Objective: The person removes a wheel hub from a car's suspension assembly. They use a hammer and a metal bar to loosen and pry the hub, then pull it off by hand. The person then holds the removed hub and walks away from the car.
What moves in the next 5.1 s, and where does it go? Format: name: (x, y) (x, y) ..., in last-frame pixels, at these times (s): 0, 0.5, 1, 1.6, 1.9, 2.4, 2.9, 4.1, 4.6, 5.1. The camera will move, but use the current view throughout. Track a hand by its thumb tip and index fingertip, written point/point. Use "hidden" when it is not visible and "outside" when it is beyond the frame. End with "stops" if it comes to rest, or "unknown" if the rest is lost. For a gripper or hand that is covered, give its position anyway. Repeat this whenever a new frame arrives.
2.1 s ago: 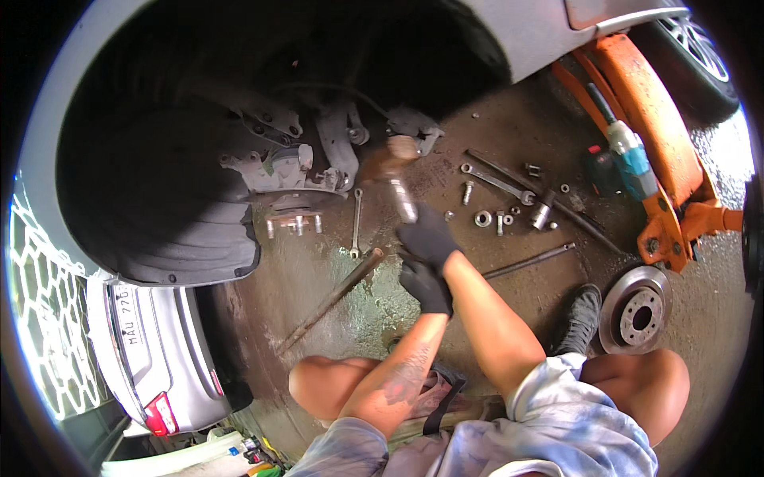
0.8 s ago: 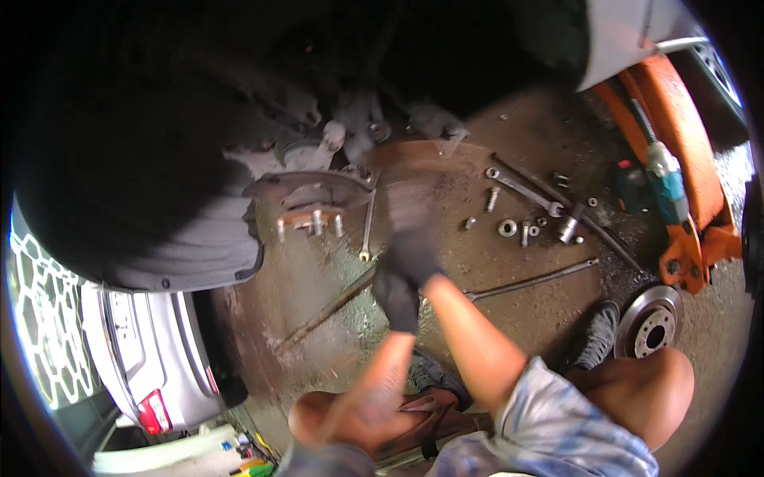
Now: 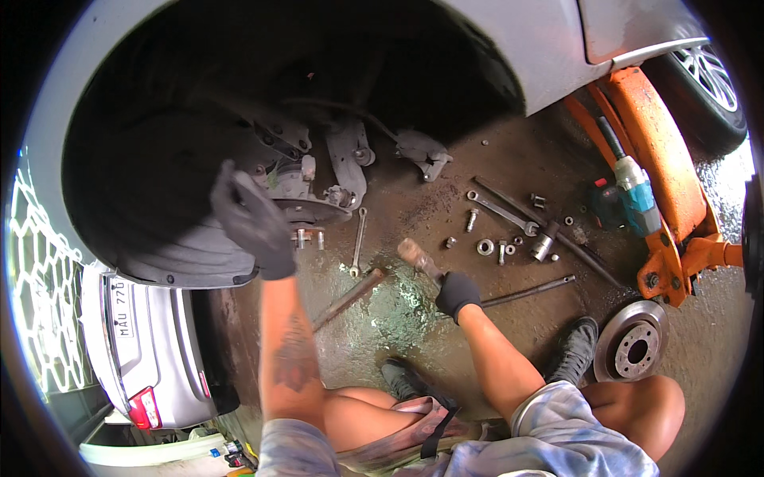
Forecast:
rusty short sledgehammer: (421, 262) (419, 211) (382, 194) (411, 251) (420, 274) (433, 270) stops
wheel hub and steering knuckle assembly: (304, 205) (291, 211) (287, 208) (289, 207) (300, 201) (300, 197) (312, 193) (287, 202) (263, 203) (279, 214)
left hand: (244, 184)/(239, 176) (225, 188)/(230, 189) (211, 183)/(227, 199) (212, 183)/(228, 185) (232, 171)/(244, 164) (237, 167)/(248, 162) (243, 163)/(250, 158) (246, 165)/(240, 173) (228, 168)/(220, 171) (247, 173)/(244, 175)
right hand: (440, 292)/(444, 285) (419, 258)/(426, 253) (390, 242)/(395, 231) (448, 272)/(443, 260) (456, 281)/(457, 267) (330, 137)/(342, 154) (322, 149)/(334, 162) (291, 187)/(311, 198) (270, 199)/(283, 209) (302, 208)/(306, 217)

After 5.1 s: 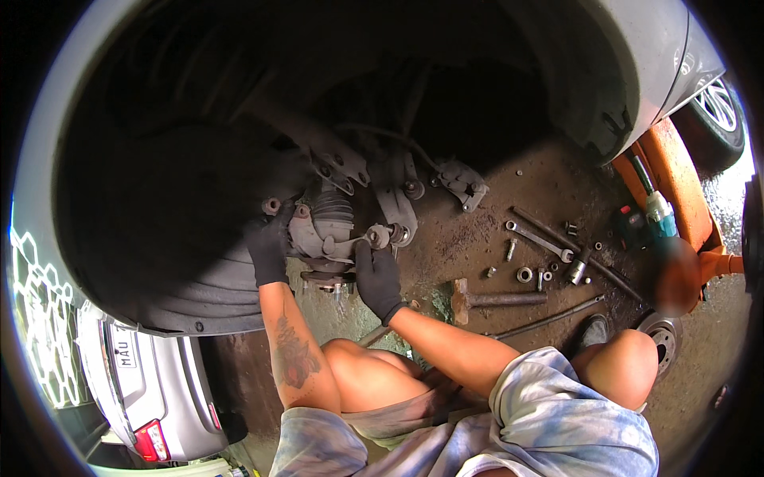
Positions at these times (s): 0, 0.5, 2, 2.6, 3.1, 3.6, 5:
rusty short sledgehammer: (483, 301) (483, 301) (483, 301) (483, 301) (483, 301) (483, 301) (408, 318)
wheel hub and steering knuckle assembly: (325, 250) (327, 255) (347, 235) (359, 235) (361, 226) (365, 229) (362, 239)
left hand: (288, 204)/(282, 206) (284, 211)/(276, 210) (300, 194)/(300, 185) (317, 196)/(319, 167) (318, 175)/(320, 171) (318, 174)/(319, 159) (307, 168)/(315, 167)
right hand: (357, 246)/(358, 255) (354, 280)/(366, 247) (397, 209)/(391, 217) (413, 215)/(405, 233) (412, 202)/(403, 221) (450, 261)/(462, 249) (392, 314)/(396, 300)

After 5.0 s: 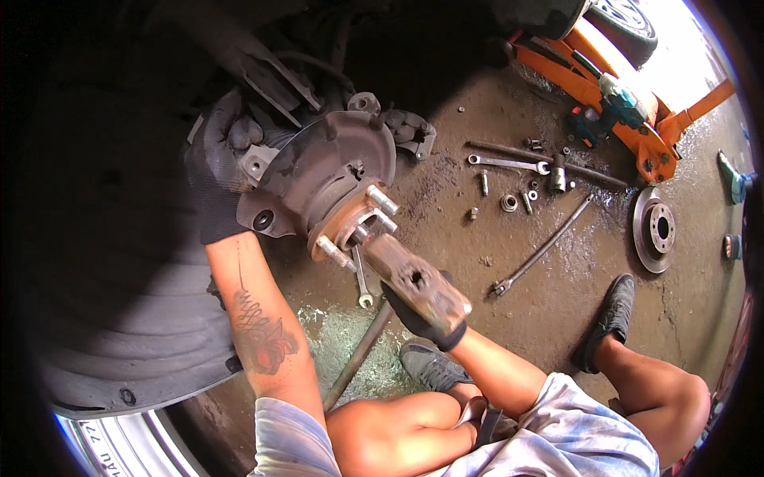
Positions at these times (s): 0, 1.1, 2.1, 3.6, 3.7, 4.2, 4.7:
rusty short sledgehammer: (415, 284) (405, 306) (528, 224) stops
wheel hub and steering knuckle assembly: (325, 185) (312, 203) (324, 201) (334, 193) (340, 194) (335, 187) (350, 208)
long steel breaker bar: (546, 247) (546, 247) (533, 259) (419, 289) (430, 298) (418, 295) (402, 300)
left hand: (233, 97)/(244, 97) (225, 121)/(231, 114) (231, 118)/(246, 117) (260, 101)/(267, 99) (263, 99)/(270, 106) (258, 99)/(267, 106) (279, 121)/(284, 143)
right hand: (386, 296)/(384, 276) (382, 314)/(384, 291) (532, 250)/(550, 249) (465, 339)/(472, 342) (472, 348)/(478, 349) (465, 344)/(473, 346) (442, 325)/(438, 333)

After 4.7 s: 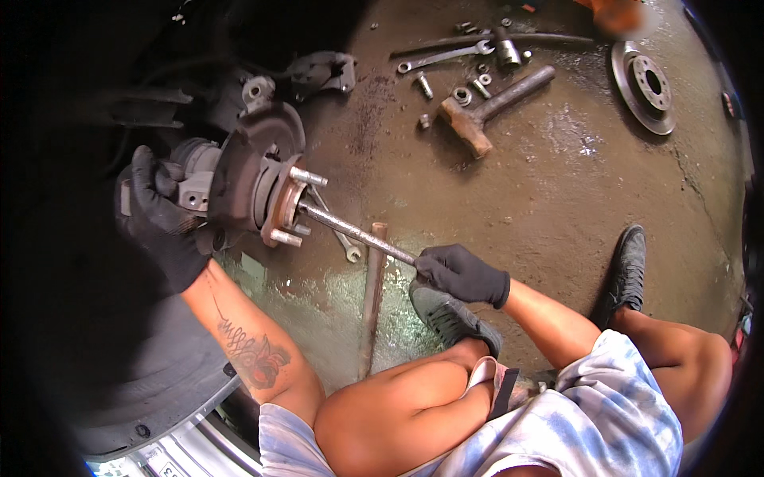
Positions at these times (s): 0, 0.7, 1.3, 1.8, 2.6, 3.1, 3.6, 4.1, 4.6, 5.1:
wheel hub and steering knuckle assembly: (251, 179) (242, 159) (247, 156) (249, 166) (257, 166) (265, 160) (257, 161) (288, 167) (338, 203) (600, 189)
long steel breaker bar: (376, 243) (388, 215) (426, 215) (409, 232) (414, 238) (421, 234) (414, 234) (426, 239) (680, 203) (670, 183)
left hand: (147, 143)/(160, 158) (137, 136)/(148, 120) (135, 128)/(146, 122) (138, 134)/(149, 126) (147, 135)/(157, 123) (150, 127)/(161, 123) (141, 130)/(155, 121) (167, 131)/(167, 108) (251, 131)/(253, 161) (584, 153)/(578, 160)
right hand: (418, 259)/(421, 268) (449, 251)/(460, 253) (464, 253)/(478, 257) (440, 260)/(455, 261) (448, 267)/(462, 269) (466, 265)/(479, 266) (455, 263)/(469, 267) (449, 259)/(461, 258) (690, 222)/(702, 222) (673, 203)/(679, 207)

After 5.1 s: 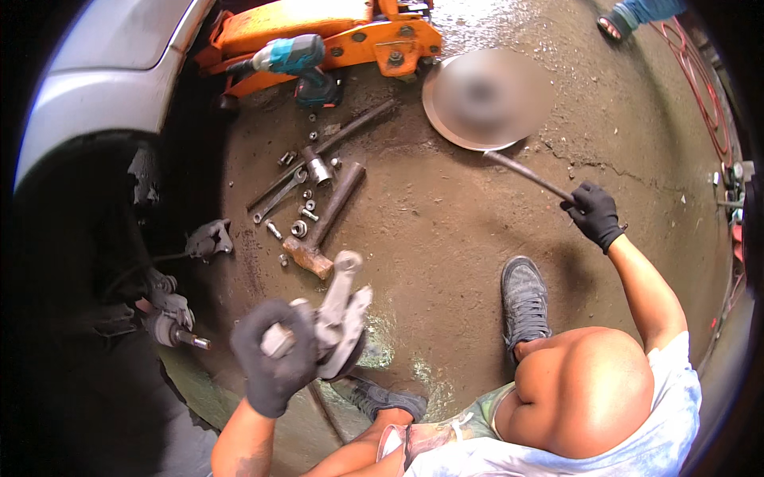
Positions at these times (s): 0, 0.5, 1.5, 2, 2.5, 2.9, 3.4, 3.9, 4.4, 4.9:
wheel hub and steering knuckle assembly: (334, 324) (410, 226) (375, 227) (382, 225) (421, 215) (408, 217) (399, 224) (420, 213) (389, 222) (428, 235)
long steel breaker bar: (552, 188) (587, 151) (577, 154) stops
left hand: (300, 310)/(295, 320) (336, 185)/(343, 200) (302, 192)/(310, 203) (308, 185)/(315, 191) (388, 161)/(381, 171) (351, 155)/(351, 169) (339, 166)/(342, 173) (366, 148)/(366, 162) (439, 188)/(428, 185) (519, 215)/(515, 217)
right hand: (567, 205)/(578, 203) (587, 171)/(590, 159) (404, 235)/(391, 215) (424, 250)/(406, 211) (454, 192)/(440, 221) (438, 241)/(422, 202) (458, 226)/(455, 182) (460, 244)/(428, 172) (464, 185)/(451, 176) (497, 160)/(478, 175)

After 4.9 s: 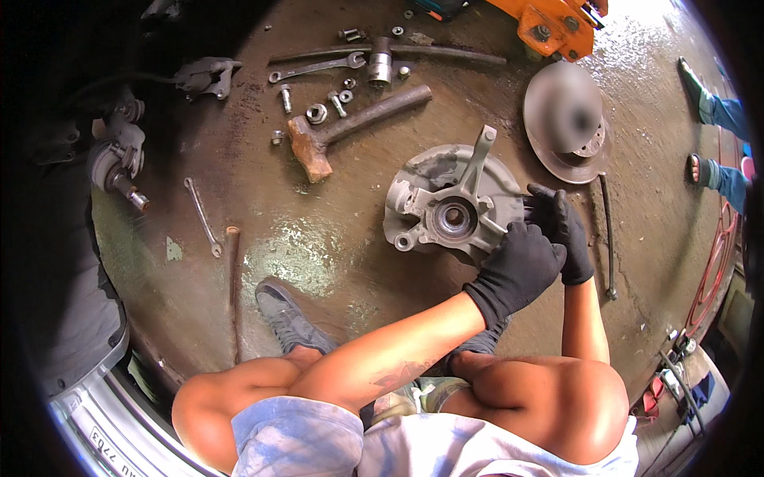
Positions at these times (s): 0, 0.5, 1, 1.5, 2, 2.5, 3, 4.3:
wheel hub and steering knuckle assembly: (454, 209) (455, 212) (455, 217) (464, 218) (461, 223) (455, 225) stops
left hand: (548, 254)/(543, 252) (546, 264)/(542, 262) (385, 169)/(368, 158) (380, 138)/(365, 140) (388, 113)/(380, 107) (396, 210)/(382, 186) (398, 181)/(399, 166) (389, 217)/(383, 194)
right hand: (561, 192)/(531, 188) (567, 206)/(539, 206) (524, 287)/(518, 268) (507, 153)/(489, 121) (513, 345)/(514, 320) (511, 219)/(513, 204) (485, 270)/(497, 253) (495, 258)/(506, 267)

